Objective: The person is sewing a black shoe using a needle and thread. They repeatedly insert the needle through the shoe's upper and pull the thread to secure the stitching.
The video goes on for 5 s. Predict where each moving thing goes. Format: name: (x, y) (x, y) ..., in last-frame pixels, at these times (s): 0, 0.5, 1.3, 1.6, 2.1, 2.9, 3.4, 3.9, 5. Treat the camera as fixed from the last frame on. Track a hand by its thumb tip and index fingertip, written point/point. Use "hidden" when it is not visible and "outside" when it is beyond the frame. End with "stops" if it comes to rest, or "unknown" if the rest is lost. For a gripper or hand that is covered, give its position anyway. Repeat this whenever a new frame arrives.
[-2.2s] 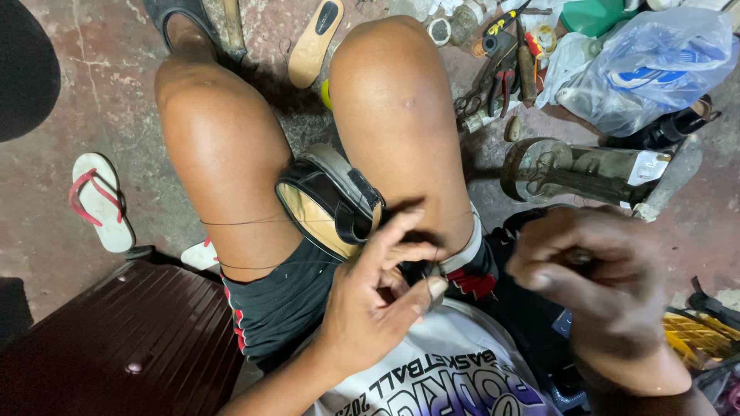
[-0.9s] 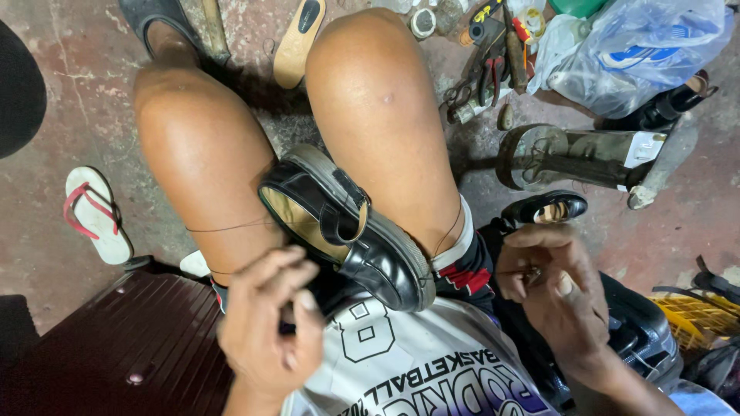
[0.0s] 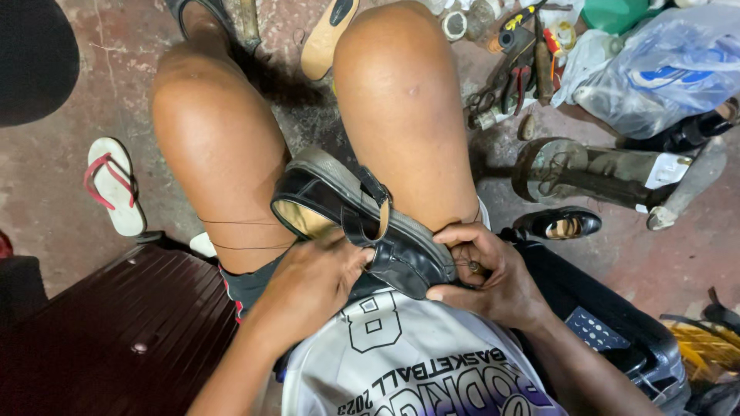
black leather strap shoe: (364, 225) (365, 223) (363, 217) (346, 195) (362, 216) (357, 229) (346, 240) (352, 228) (355, 217)
stitching awl needle: (474, 268) hidden hidden hidden (487, 204) (434, 289) (432, 290) (430, 288) hidden
black sewing thread: (245, 223) (253, 216) (254, 219) (249, 216) (256, 212) (258, 224) (261, 223) (257, 224) (262, 220)
left hand: (367, 261)/(364, 250) (362, 252)/(345, 260) (371, 256)/(346, 253) (367, 244)/(347, 249) (380, 268)/(373, 257) (385, 299)/(386, 294) (374, 318)/(387, 258) (394, 295)/(396, 275) (408, 287)/(371, 283)
right hand: (432, 295)/(440, 242) (464, 327)/(464, 238) (424, 254)/(446, 276) (379, 199)/(406, 216) (499, 207)/(473, 207) (479, 309)/(446, 280) (460, 300)/(441, 281) (481, 304)/(439, 274) (442, 286)/(434, 277)

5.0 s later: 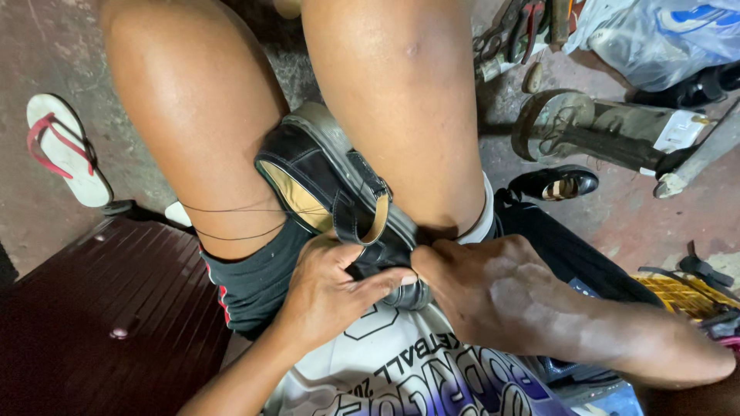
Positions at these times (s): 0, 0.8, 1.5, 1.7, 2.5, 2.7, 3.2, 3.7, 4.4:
black leather strap shoe: (347, 206) (370, 223) (362, 221) (363, 221) (364, 224) (367, 221) (371, 223) (370, 217) (367, 216)
stitching awl needle: hidden (471, 255) (451, 267) (448, 270) (457, 267) (459, 266) hidden hidden (520, 265)
black sewing thread: (237, 210) (232, 216) (225, 218) (229, 219) (228, 221) (232, 218) (237, 219) (247, 220) (249, 224)
left hand: (407, 280)/(367, 276) (331, 284)/(316, 277) (369, 251)/(362, 249) (368, 253)/(346, 265) (370, 261)/(362, 255) (368, 257)/(352, 261) (443, 319)/(422, 292) (438, 272)/(441, 254) (434, 273)/(441, 236)
right hand: (446, 281)/(437, 273) (475, 264)/(478, 254) (467, 283)/(468, 270) (463, 284)/(464, 272) (466, 301)/(468, 273) (482, 279)/(502, 265) (491, 286)/(550, 272) (481, 272)/(477, 272) (503, 319)/(477, 243)

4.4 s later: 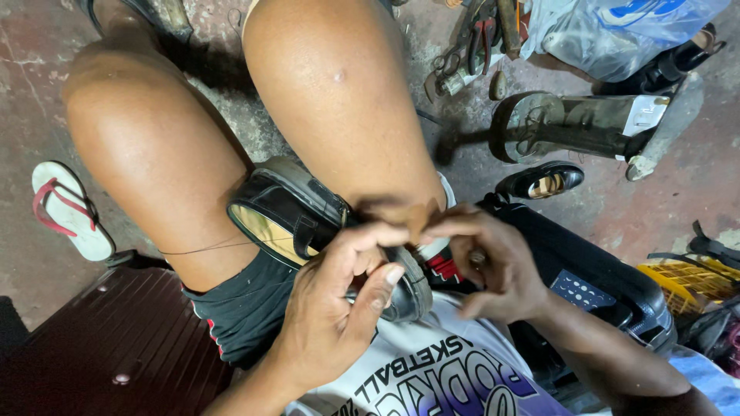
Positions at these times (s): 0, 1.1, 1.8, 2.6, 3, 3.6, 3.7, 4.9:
black leather strap shoe: (321, 229) (318, 233) (337, 230) (346, 251) (351, 263) (336, 240) (340, 234) (309, 218)
stitching awl needle: (476, 258) hidden (441, 260) hidden hidden (440, 269) hidden hidden
left hand: (389, 274)/(391, 238) (433, 316)/(405, 194) (253, 294)/(224, 334) unknown
right hand: (463, 311)/(437, 243) (519, 232)/(506, 224) (400, 301)/(403, 244) unknown

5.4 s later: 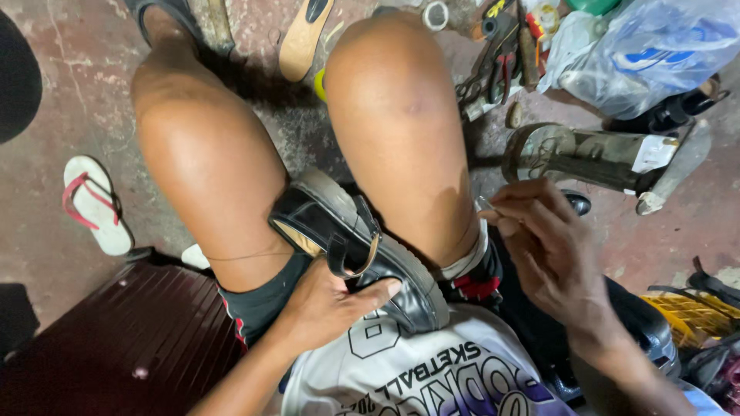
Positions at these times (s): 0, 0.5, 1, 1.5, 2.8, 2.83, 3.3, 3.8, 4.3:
stitching awl needle: (486, 208) (432, 295) (431, 285) hidden (435, 278) (434, 278) (428, 281) (438, 278) (498, 248)
left hand: (396, 285)/(384, 280) (392, 290)/(377, 285) (400, 300)/(388, 286) (406, 293)/(384, 279) (348, 269)/(355, 256) (354, 270)/(358, 259) (371, 276)/(364, 280) (368, 278)/(356, 281) (353, 271)/(352, 263)
right hand: (501, 214)/(490, 208) (481, 315)/(442, 282) (473, 315)/(434, 274) (424, 304)/(434, 285) (449, 282)/(454, 273) (448, 283)/(454, 273) (440, 290)/(447, 282) (446, 284)/(458, 272) (464, 266)/(522, 246)

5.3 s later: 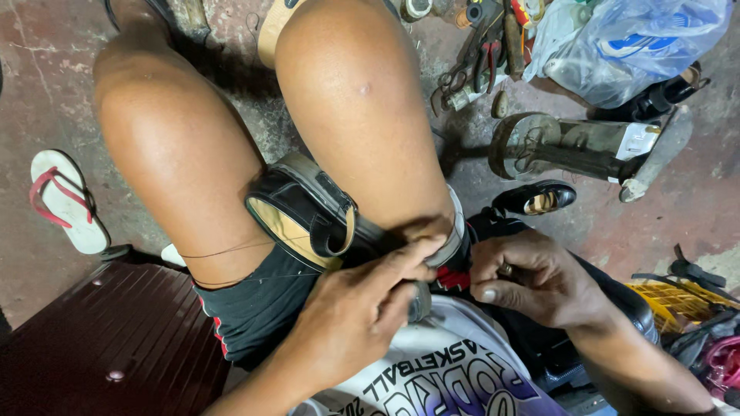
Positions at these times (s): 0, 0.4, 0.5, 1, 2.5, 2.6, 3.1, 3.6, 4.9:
black leather strap shoe: (330, 229) (333, 227) (330, 232) (343, 243) (353, 237) (348, 238) (328, 224) stops
stitching awl needle: (506, 270) (566, 151) (578, 126) hidden (442, 259) hidden hidden hidden (403, 266)
left hand: (414, 303)/(429, 233) (429, 310)/(399, 195) (429, 315)/(400, 199) (382, 302)/(386, 270) (342, 256)/(339, 251) (340, 254)/(335, 248) (335, 264)/(315, 274) (362, 257)/(350, 264) (377, 280)/(342, 271)
right hand: (473, 294)/(480, 288) (513, 156)/(515, 147) (572, 132)/(578, 124) (454, 279)/(437, 246) (430, 284)/(441, 263) (445, 273)/(445, 270) (345, 237)/(374, 248) (435, 221)/(411, 228) (424, 269)/(417, 258)

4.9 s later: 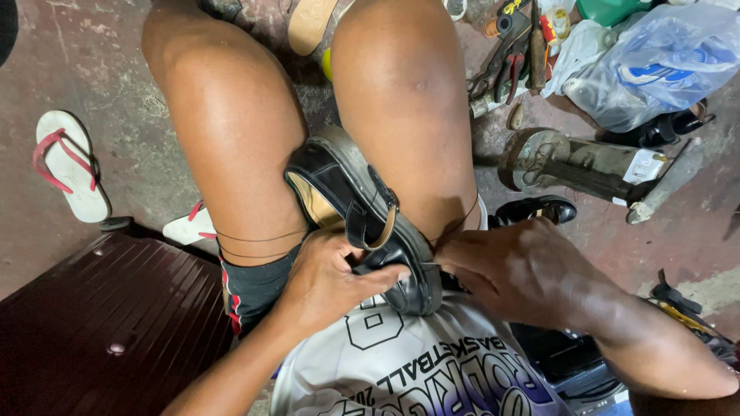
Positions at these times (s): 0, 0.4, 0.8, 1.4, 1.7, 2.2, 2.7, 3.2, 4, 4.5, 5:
black leather strap shoe: (364, 220) (366, 214) (370, 217) (376, 226) (379, 223) (377, 225) (370, 225) (370, 224) (376, 223) (374, 219) (367, 220)
stitching awl needle: (434, 265) (427, 264) (434, 260) (451, 257) (453, 254) (449, 256) (435, 263) (437, 265) hidden hidden (454, 264)
black sewing thread: (260, 239) (261, 237) (240, 239) (306, 250) (259, 223) (258, 219) (254, 219) (258, 222) (259, 220) (269, 226) (264, 223)
left hand: (404, 276)/(368, 264) (408, 274)/(383, 256) (324, 252)/(323, 247) (305, 278)/(299, 271) (173, 252)/(156, 241) (306, 281)/(301, 287) (370, 262)/(363, 257) (374, 262)/(348, 264) (441, 309)/(421, 285) (441, 270)/(439, 259) (459, 312)/(449, 224)
right hand: (454, 270)/(449, 258) (453, 267)/(457, 266) (440, 260)/(451, 253) (455, 259)/(462, 253) (457, 255)/(464, 250) (454, 261)/(459, 254) (450, 265)/(452, 260) (453, 279)/(453, 262) (485, 265)/(531, 253) (453, 292)/(458, 237) (444, 279)/(448, 270)

